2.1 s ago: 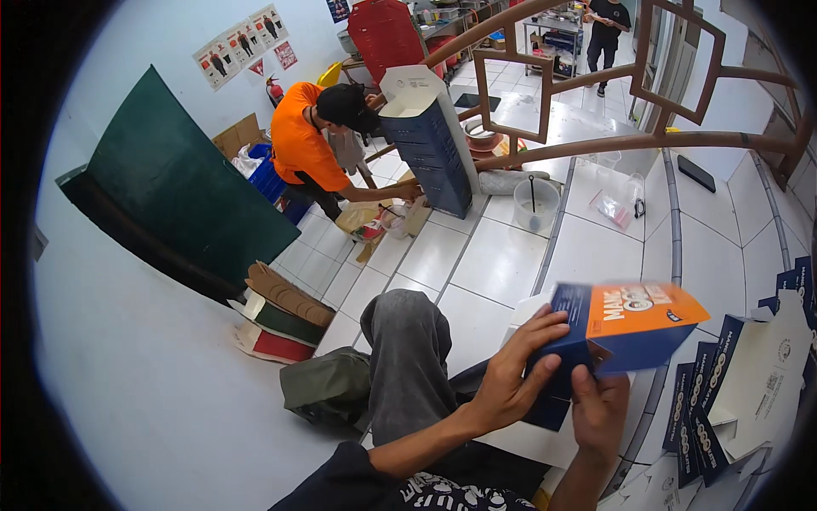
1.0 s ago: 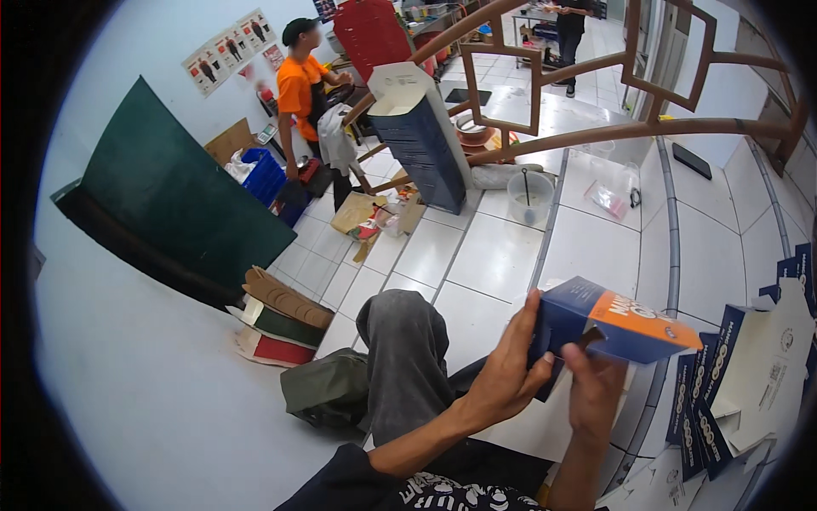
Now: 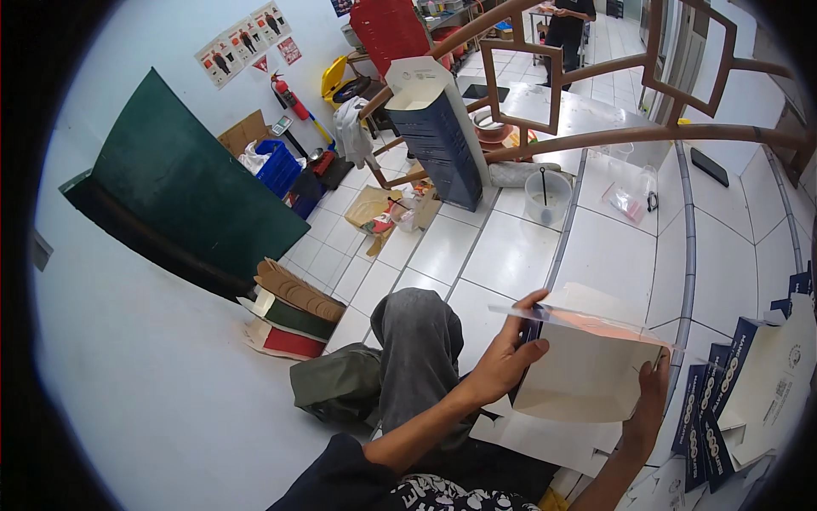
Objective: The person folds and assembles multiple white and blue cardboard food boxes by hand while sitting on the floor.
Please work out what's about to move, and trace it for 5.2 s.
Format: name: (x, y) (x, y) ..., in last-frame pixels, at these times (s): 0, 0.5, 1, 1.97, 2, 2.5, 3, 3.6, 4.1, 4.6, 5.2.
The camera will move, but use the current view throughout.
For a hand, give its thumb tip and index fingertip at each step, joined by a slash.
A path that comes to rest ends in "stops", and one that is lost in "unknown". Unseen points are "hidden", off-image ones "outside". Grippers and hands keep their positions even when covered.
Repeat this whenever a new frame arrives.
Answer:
blue and orange cardboard food box: (585, 364) (581, 377) (576, 345) (773, 417) (771, 417) (774, 391) stops
blue and orange cardboard food box: (555, 434) (555, 434) (555, 434) (555, 434) (555, 434) (616, 378) (586, 378) (637, 381) (588, 340) (564, 350) (560, 306)
left hand: (550, 336)/(540, 292) (550, 356)/(555, 328) (542, 328)/(538, 285) (544, 273)/(545, 267) (545, 279)/(546, 272) (520, 386)/(510, 346) (525, 421)/(523, 381) (506, 348)/(510, 338) (503, 357)/(506, 337) (500, 366)/(503, 341) (483, 308)/(502, 302)
right hand: (651, 359)/(662, 342) (653, 376)/(656, 352) (634, 380)/(643, 353) unknown

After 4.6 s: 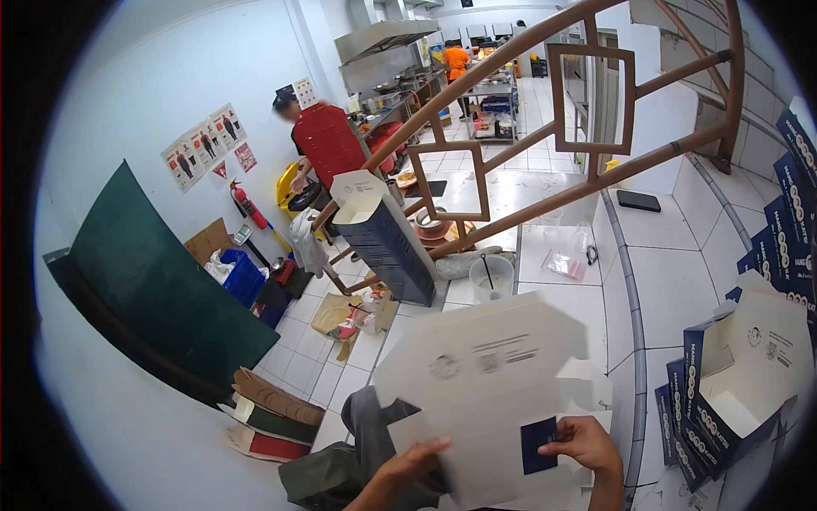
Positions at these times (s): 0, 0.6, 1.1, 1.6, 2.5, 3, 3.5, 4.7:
blue and orange cardboard food box: (485, 415) (477, 384) (492, 402) (445, 352) (439, 345) (431, 349) (436, 341) (398, 328)
left hand: (460, 438)/(463, 418) (434, 394)/(453, 386) (473, 436)/(480, 427) (417, 392)/(437, 383) (472, 413)/(457, 397) (481, 413)/(465, 398) (453, 400)/(435, 373) (364, 433)/(357, 383)
right hand: (544, 447)/(552, 436) (551, 433)/(593, 418) (537, 424)/(556, 397) (498, 453)/(505, 414) (490, 435)/(494, 410) (507, 423)/(517, 403) (513, 428)/(493, 407) (486, 434)/(501, 383)

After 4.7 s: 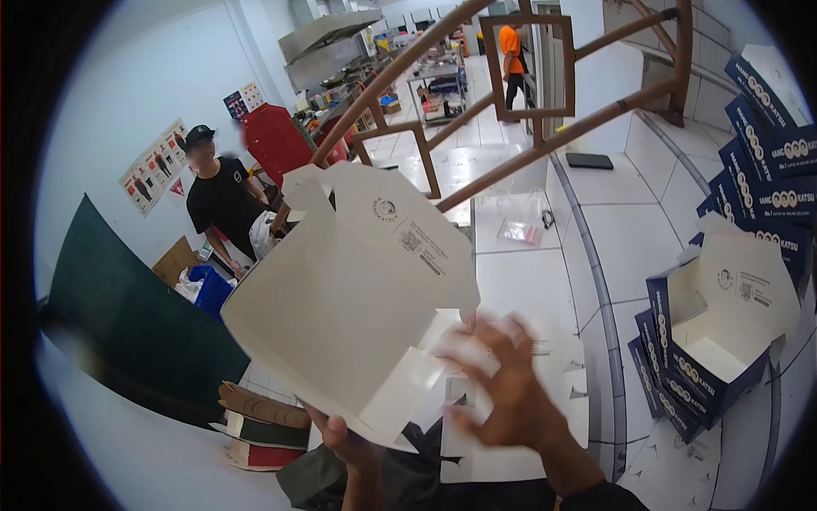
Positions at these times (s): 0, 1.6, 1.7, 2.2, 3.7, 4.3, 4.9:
blue and orange cardboard food box: (351, 307) (451, 339) (450, 340) (437, 347) (400, 358) (423, 329) (457, 328)
left hand: (336, 415)/(326, 369) (373, 394)/(333, 353) (377, 384)/(342, 346) (375, 387)/(343, 340) (362, 358)/(385, 354) (371, 368)/(372, 353) (443, 379)/(396, 358)
right hand: (449, 401)/(455, 347) (374, 390)/(365, 356) (383, 389)/(386, 364) (395, 396)/(402, 382) (465, 421)/(456, 385) (475, 373)/(471, 354) (480, 375)/(487, 360)

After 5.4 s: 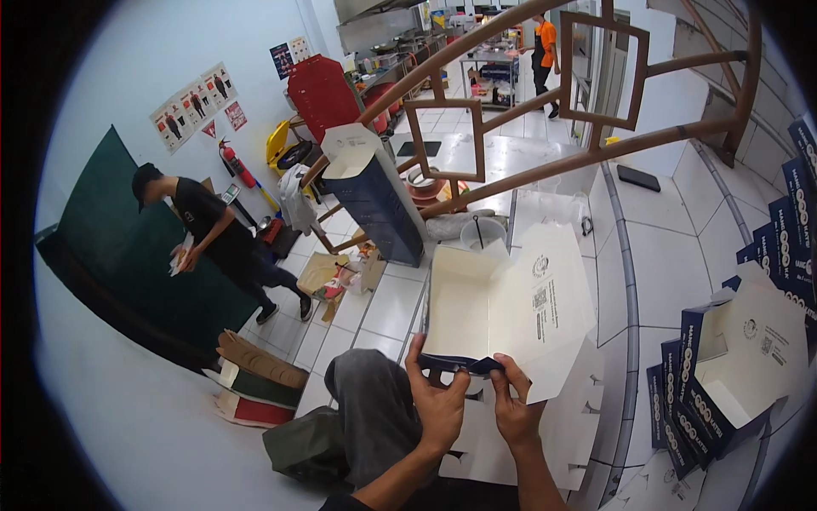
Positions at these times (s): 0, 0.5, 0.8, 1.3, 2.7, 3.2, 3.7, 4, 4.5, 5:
blue and orange cardboard food box: (492, 310) (548, 282) (529, 273) (517, 265) (488, 280) (460, 300) (521, 276) (519, 273) (497, 285) (523, 295)
left hand: (469, 371)/(426, 335) (524, 335)/(500, 287) (495, 314)/(472, 280) (486, 285)/(510, 280) (480, 363)/(460, 252) (453, 277)/(454, 263) (514, 300)/(499, 245) (508, 291)/(491, 244) (494, 285)/(476, 256) (481, 289)/(479, 262)
right hand: (498, 370)/(503, 357) (547, 345)/(548, 325) (545, 333)/(541, 321) (536, 330)/(536, 307) (515, 260)/(518, 233) (465, 282)/(468, 259) (540, 259)/(537, 253) (533, 267)/(537, 255) (500, 290)/(506, 274) (604, 287)/(597, 274)

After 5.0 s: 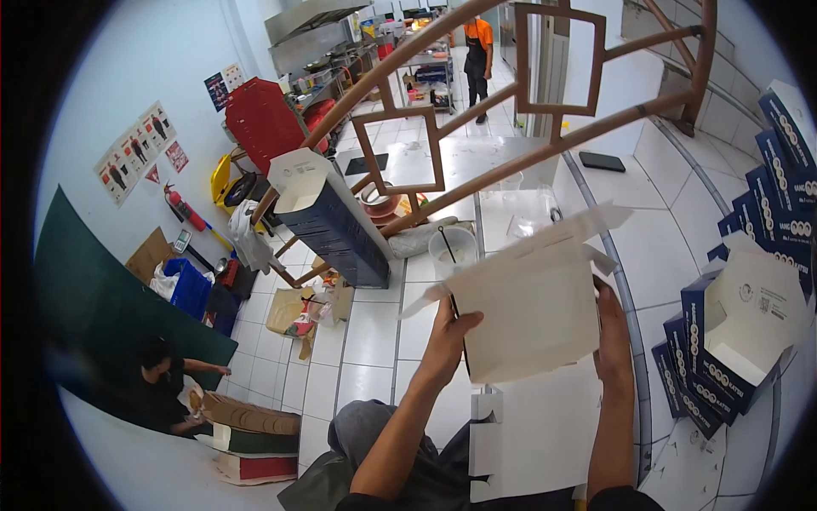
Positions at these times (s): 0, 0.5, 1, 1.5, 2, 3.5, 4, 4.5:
blue and orange cardboard food box: (526, 307) (519, 309) (540, 318) (541, 326) (544, 326) (456, 298) (467, 296) (489, 294)
left hand: (482, 311)/(470, 280) (475, 302)/(458, 274) (492, 319)/(490, 303) (494, 317)/(490, 298) (517, 333)/(489, 287) (503, 316)/(502, 316) (510, 316)/(507, 316) (520, 336)/(520, 327)
right hand: (607, 283)/(593, 269) (586, 281)/(585, 264) (609, 275)/(591, 280) (608, 295)/(595, 279) (616, 282)/(598, 277) (517, 328)/(517, 306) (528, 323)/(530, 304) (538, 325)/(535, 312)

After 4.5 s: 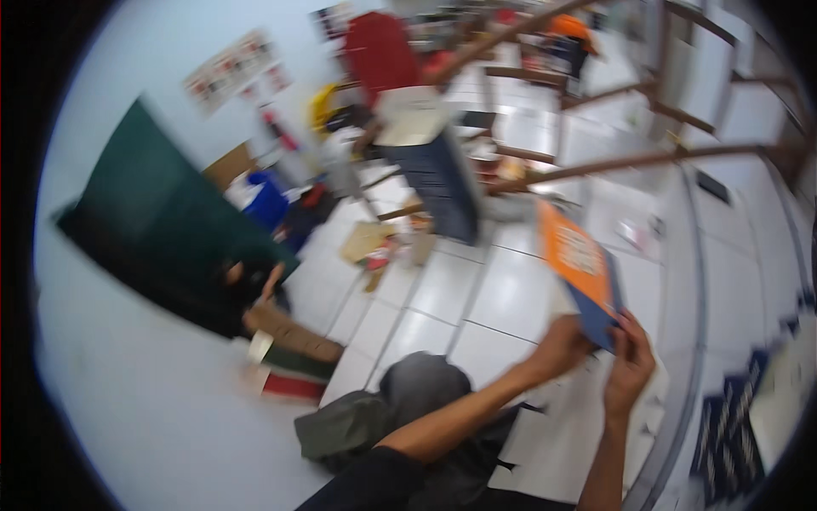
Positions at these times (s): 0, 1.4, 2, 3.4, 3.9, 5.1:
blue and orange cardboard food box: (582, 284) (593, 312) (602, 327) (661, 355) (648, 289) (643, 292)
left hand: (598, 336)/(601, 327) (618, 351)/(617, 348) (639, 353)/(629, 373) (645, 326)/(641, 302) (615, 283)/(606, 270) (606, 280)/(595, 263)
right hand: (618, 331)/(619, 317) (639, 353)/(641, 335) (645, 360)/(652, 344) (677, 361)/(681, 349) (652, 372)/(653, 354) (731, 344)/(736, 326)

